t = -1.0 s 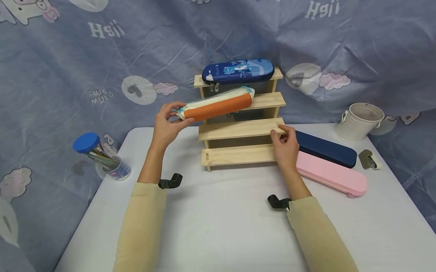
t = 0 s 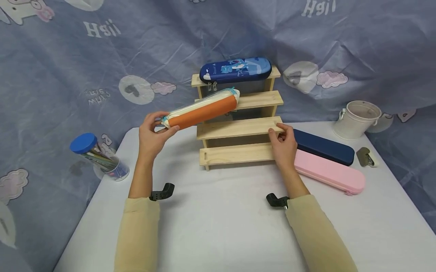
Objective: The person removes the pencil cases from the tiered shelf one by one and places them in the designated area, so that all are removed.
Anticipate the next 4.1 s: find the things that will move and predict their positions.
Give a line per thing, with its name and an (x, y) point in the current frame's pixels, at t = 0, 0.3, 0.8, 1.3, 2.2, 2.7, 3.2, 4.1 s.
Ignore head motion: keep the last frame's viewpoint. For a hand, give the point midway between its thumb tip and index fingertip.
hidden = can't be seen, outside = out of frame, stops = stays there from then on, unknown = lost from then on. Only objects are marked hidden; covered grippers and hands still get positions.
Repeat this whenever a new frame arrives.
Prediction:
orange and cream pencil case: (202, 110) (196, 110) (186, 112) (177, 114) (169, 116) (163, 121) (161, 131) (165, 147)
left hand: (179, 120) (174, 123) (163, 126) (155, 130) (150, 134) (144, 139) (142, 146) (146, 160)

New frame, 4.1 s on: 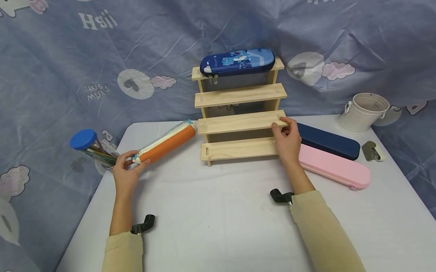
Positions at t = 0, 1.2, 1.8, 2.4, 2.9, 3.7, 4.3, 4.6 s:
orange and cream pencil case: (166, 143) (171, 151) (176, 150) stops
left hand: (147, 156) (153, 166) (150, 152) (158, 135) (168, 118) (186, 99) (199, 85) (205, 80)

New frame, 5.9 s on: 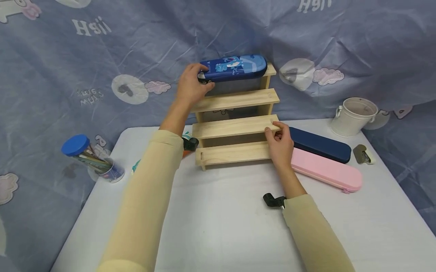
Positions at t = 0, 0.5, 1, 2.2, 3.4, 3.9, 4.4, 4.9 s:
blue dinosaur pencil case: (231, 69) (230, 70) (225, 75) (212, 94) (203, 123) (199, 132) (189, 140) (181, 147)
left hand: (215, 76) (216, 78) (210, 83) (194, 107) (187, 135) (182, 145) (171, 155) (165, 162)

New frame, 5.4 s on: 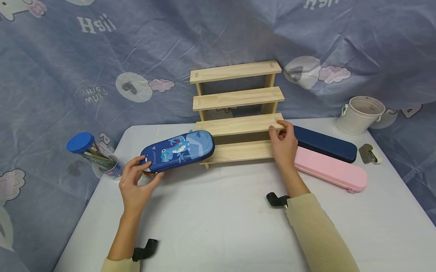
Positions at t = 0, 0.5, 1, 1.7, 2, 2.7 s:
blue dinosaur pencil case: (177, 152) (164, 160) (157, 168) (161, 179) (162, 182) (165, 184)
left hand: (160, 169) (147, 178) (143, 187) (147, 198) (149, 201) (150, 203)

